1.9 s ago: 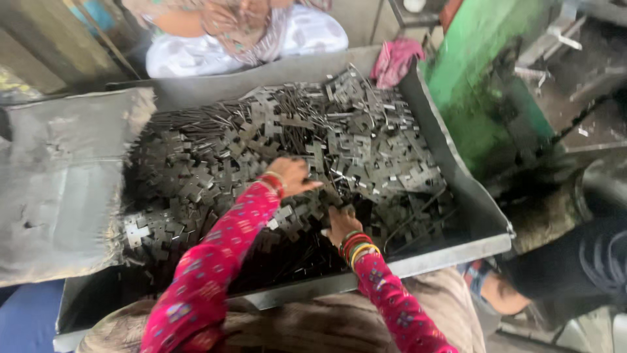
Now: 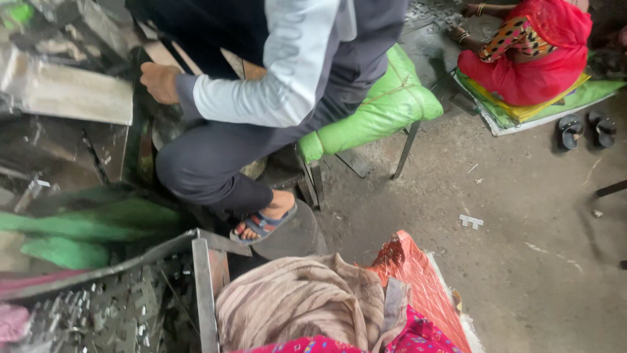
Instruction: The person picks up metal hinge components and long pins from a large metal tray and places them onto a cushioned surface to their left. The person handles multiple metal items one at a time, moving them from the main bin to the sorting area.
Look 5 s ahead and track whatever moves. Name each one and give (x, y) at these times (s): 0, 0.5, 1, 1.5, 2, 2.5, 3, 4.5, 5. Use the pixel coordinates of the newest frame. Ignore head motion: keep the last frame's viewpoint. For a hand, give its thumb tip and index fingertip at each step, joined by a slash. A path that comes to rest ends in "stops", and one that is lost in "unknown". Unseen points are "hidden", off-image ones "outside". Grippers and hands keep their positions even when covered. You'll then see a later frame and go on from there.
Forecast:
notched steel hinge leaf: hidden hidden hidden hidden (144, 275) (139, 284) (184, 322) outside outside
right hand: (235, 342)/(233, 334) (242, 309)/(238, 304) (235, 289)/(231, 287) (184, 306)/(178, 309) (147, 274)/(149, 278) (138, 301)/(132, 298) (194, 330)/(192, 330) outside (215, 278)/(208, 276)

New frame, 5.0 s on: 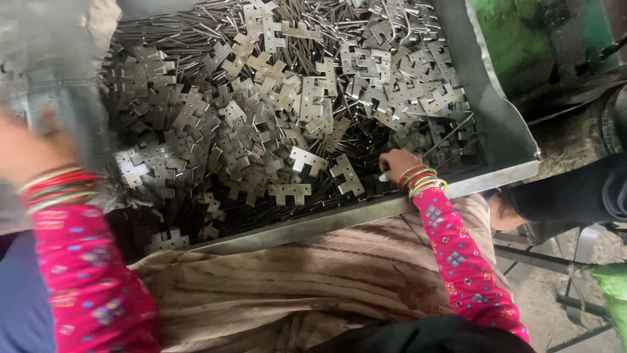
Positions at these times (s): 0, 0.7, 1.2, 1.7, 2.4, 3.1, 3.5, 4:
notched steel hinge leaf: (347, 175) hidden hidden (326, 168) (260, 130) (227, 98) (11, 114) outside
notched steel hinge leaf: hidden hidden (382, 127) (483, 124) (262, 139) (231, 104) (17, 116) (4, 143)
dull steel hinge leaf: hidden (383, 176) (383, 176) (383, 176) (383, 176) (377, 170) (373, 166) (367, 160)
left hand: (78, 115)/(66, 116) (342, 179)/(358, 146) (337, 187)/(348, 174) (316, 165)/(316, 165) (254, 124)/(255, 117) (211, 139)/(215, 132) (4, 127)/outside (307, 161)/(310, 143)
right hand: (384, 175)/(383, 169) (376, 153)/(378, 145) (399, 134)/(393, 134) (488, 122)/(484, 103) (383, 136)/(384, 129) (338, 170)/(345, 159) (368, 186)/(373, 167) (387, 146)/(382, 134)

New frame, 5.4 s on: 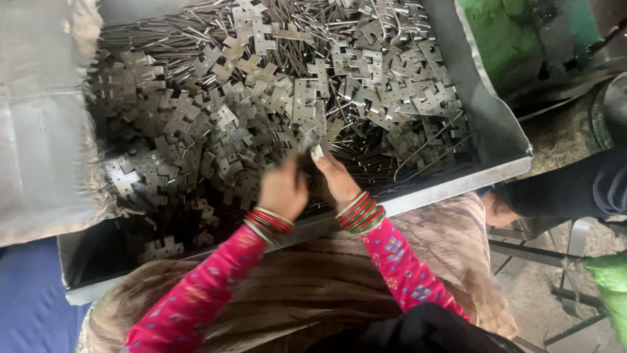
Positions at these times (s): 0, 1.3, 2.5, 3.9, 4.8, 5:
shiny steel hinge leaf: (305, 155) outside hidden hidden hidden hidden
dull steel hinge leaf: hidden hidden (253, 124) outside hidden hidden
dull steel hinge leaf: (313, 157) outside hidden hidden hidden hidden
notched steel hinge leaf: hidden (348, 142) (352, 144) outside hidden hidden
notched steel hinge leaf: hidden hidden hidden hidden (270, 138) (255, 132)
left hand: (305, 173)/(297, 157) (297, 185)/(296, 184) (245, 121)/(252, 114) (214, 120)/(201, 119) (265, 129)/(272, 120) (255, 120)/(259, 114)
right hand: (320, 154)/(309, 148) (335, 156)/(336, 150) (345, 159)/(344, 150) (386, 129)/(389, 122) (319, 180)/(323, 169) (322, 180)/(327, 171)

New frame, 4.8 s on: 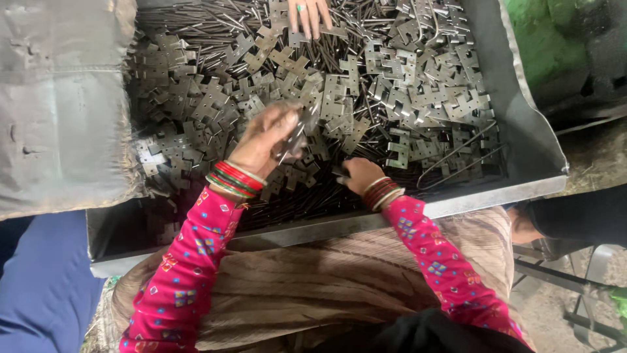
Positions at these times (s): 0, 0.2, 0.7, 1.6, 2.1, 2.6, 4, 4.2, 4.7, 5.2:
notched steel hinge leaf: (297, 132) (282, 125) (313, 144) (310, 137) (313, 139) (223, 83) hidden hidden hidden hidden
notched steel hinge leaf: (399, 148) (399, 148) (394, 153) (380, 155) (372, 157) (228, 86) hidden hidden hidden hidden
long steel pin: hidden (344, 161) (371, 179) (335, 162) hidden hidden hidden hidden hidden hidden
notched steel hinge leaf: hidden hidden hidden hidden hidden hidden (310, 112) (309, 137) (289, 102) (312, 142)
notched steel hinge leaf: hidden hidden hidden hidden hidden hidden (343, 169) (340, 179) (412, 156) (339, 157)
left hand: (293, 122)/(300, 113) (283, 113)/(286, 107) (316, 132)/(318, 128) (318, 139)/(311, 126) (322, 135)/(316, 127) (209, 112)/(206, 107) (300, 113)/(296, 109) (309, 129)/(300, 116) (284, 125)/(288, 97) (307, 154)/(304, 137)
right hand: (340, 177)/(345, 166) (344, 176)/(349, 168) (383, 143)/(377, 142) (333, 173)/(345, 167) (373, 138)/(358, 135) (362, 158)/(368, 143) (347, 184)/(348, 169) (341, 190)/(340, 176) (415, 140)/(405, 141) (354, 153)/(340, 148)

